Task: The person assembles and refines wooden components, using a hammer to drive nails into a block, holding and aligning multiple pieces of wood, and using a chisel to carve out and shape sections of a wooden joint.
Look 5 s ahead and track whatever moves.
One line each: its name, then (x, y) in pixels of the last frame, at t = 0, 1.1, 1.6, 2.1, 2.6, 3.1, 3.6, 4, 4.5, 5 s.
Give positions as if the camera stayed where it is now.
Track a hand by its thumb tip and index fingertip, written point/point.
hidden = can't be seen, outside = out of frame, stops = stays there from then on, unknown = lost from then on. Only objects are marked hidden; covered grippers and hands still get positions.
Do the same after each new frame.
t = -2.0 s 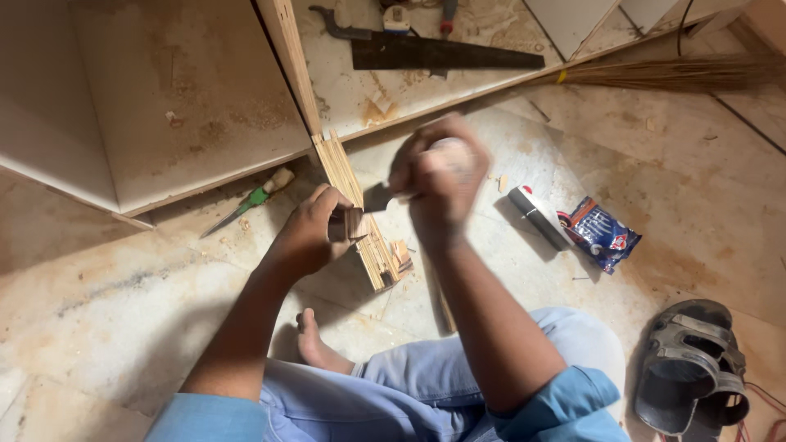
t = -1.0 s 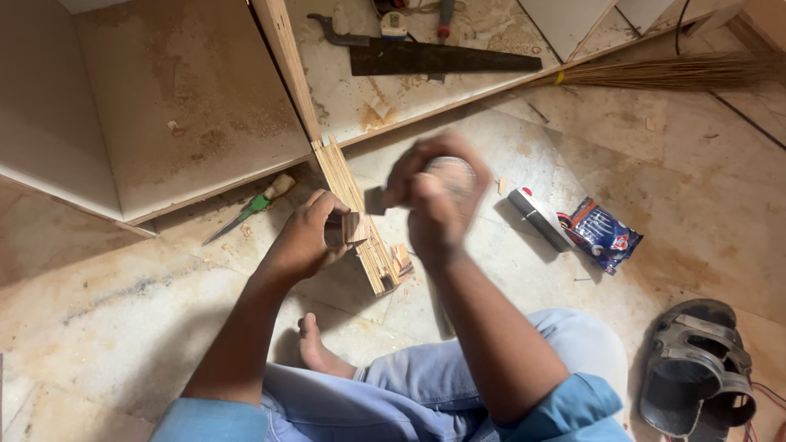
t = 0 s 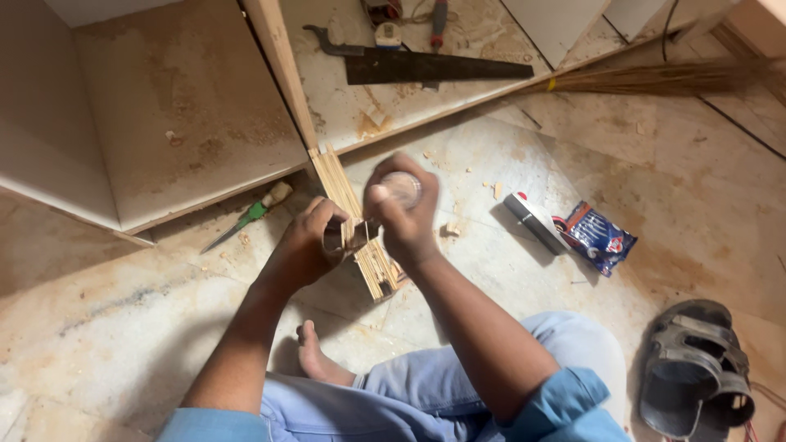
wide wood chisel: (383, 210) (403, 220) (428, 265) (416, 311) (434, 303) (435, 305) (428, 306) (430, 303) (434, 300) (439, 304)
small wooden block: (346, 237) (358, 236) (348, 228) (343, 225) (347, 222) (357, 234) (361, 230) (347, 204) (347, 205) (349, 218)
left hand: (358, 236)/(343, 216) (365, 249)/(360, 216) (336, 249)/(334, 212) (324, 247)/(321, 218) (337, 239)/(325, 223) (356, 245)/(350, 248) (359, 244)/(352, 243) (348, 218)/(321, 198) (373, 236)/(339, 185) (369, 249)/(344, 199)
right hand: (378, 178)/(374, 176) (419, 199)/(410, 192) (431, 299)/(435, 249) (435, 373)/(441, 331) (454, 346)/(433, 339) (448, 348)/(439, 336) (445, 348)/(439, 322) (446, 348)/(439, 323) (447, 340)/(439, 319) (449, 342)/(443, 323)

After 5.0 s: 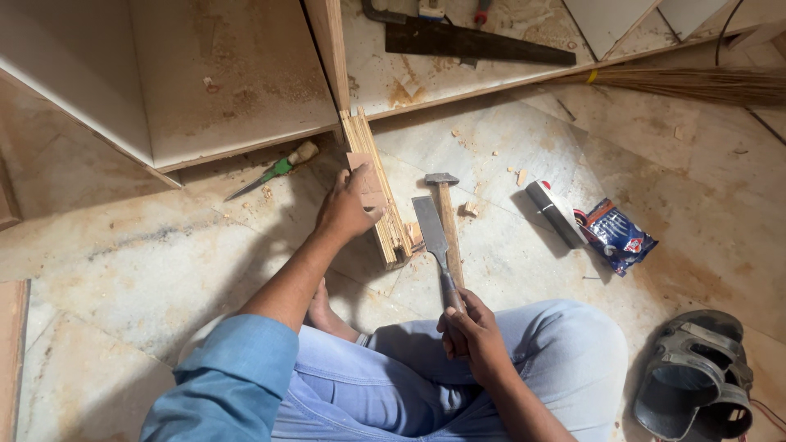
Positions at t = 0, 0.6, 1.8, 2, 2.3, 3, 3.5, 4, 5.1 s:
wide wood chisel: (445, 270) (448, 267) (453, 268) (448, 278) (440, 285) (431, 290) (432, 281) (433, 283) (429, 265)
small wooden block: (366, 180) (377, 199) (390, 226) (384, 217) (384, 209) (380, 207) (381, 202) (381, 206) (374, 197)
left hand: (382, 213)/(362, 161) (389, 232)/(376, 178) (401, 254)/(368, 190) (394, 244)/(356, 183) (366, 189)/(343, 173) (367, 169)/(363, 175) (370, 171)/(368, 168) (368, 167)/(367, 165) (375, 163)/(361, 180)
right hand: (450, 306)/(446, 290) (456, 305)/(449, 288) (460, 307)/(453, 289) (456, 316)/(455, 291) (451, 327)/(450, 298) (437, 337)/(441, 297) (441, 333)/(443, 296) (443, 326)/(443, 289) (445, 309)/(439, 273)

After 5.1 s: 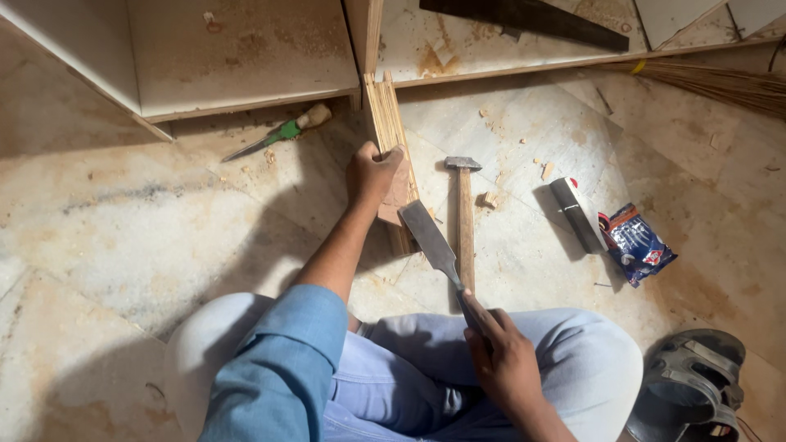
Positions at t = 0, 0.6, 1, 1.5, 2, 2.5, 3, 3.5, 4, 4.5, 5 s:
wide wood chisel: (457, 285) (445, 268) (432, 221) (427, 193) (426, 189) (428, 187) (428, 185) (426, 177) (425, 166) (428, 182) (432, 188)
small wooden block: (393, 190) (384, 169) (377, 124) (377, 104) (373, 96) (373, 89) (374, 93) (375, 92) (376, 97) stops
left hand: (399, 151)/(380, 170) (365, 139)/(369, 156) (365, 136)/(360, 122) (366, 119)/(361, 104) (365, 119)/(361, 122) (366, 115)/(354, 112) (366, 120)/(362, 118) (367, 116)/(357, 113) stops
right hand: (471, 336)/(468, 296) (456, 317)/(456, 275) (439, 266)/(440, 226) (434, 235)/(434, 198) (434, 231)/(432, 193) (436, 231)/(436, 193) (437, 229)/(434, 193) (434, 220)/(432, 181) (434, 206)/(433, 169) (437, 219)/(434, 180) (447, 228)/(443, 189)

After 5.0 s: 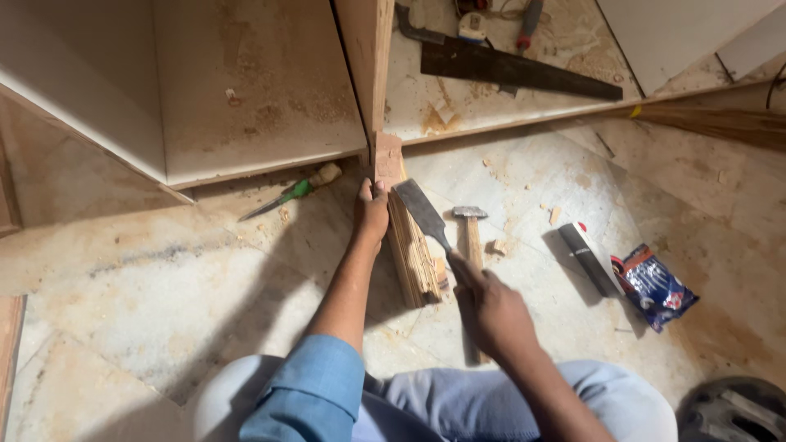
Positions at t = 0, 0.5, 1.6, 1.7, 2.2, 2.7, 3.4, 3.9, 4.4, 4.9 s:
wide wood chisel: (446, 247) (439, 246) (435, 243) (432, 225) (439, 249) (433, 245) (434, 245) (435, 242) (435, 254) (429, 237)
right hand: (462, 286)/(457, 248) (449, 284)/(445, 241) (442, 284)/(440, 239) (438, 271)/(440, 227) (443, 297)/(445, 252) (445, 296)/(440, 252) (442, 296)/(439, 254) (443, 293)/(440, 252) (443, 297)/(438, 253) (438, 285)/(435, 246)

